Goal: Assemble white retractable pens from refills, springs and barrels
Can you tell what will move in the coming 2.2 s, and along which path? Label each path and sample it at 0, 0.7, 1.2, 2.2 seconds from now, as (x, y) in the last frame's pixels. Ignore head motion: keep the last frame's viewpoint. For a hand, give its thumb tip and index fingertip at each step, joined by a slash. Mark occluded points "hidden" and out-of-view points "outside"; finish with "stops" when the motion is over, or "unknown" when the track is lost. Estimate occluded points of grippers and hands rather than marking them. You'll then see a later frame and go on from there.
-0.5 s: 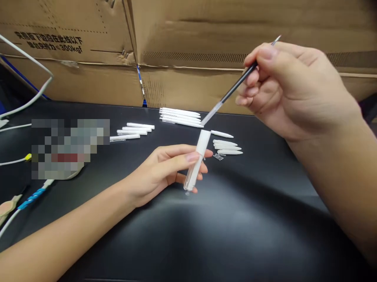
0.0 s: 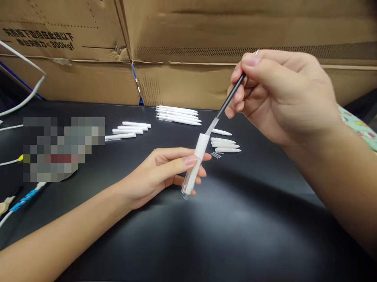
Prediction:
black ink refill: (231, 96) (203, 131) (202, 128) (200, 127)
right hand: (241, 61)/(238, 82) (202, 112)/(206, 130) (216, 148)/(219, 150) (209, 157)/(206, 160)

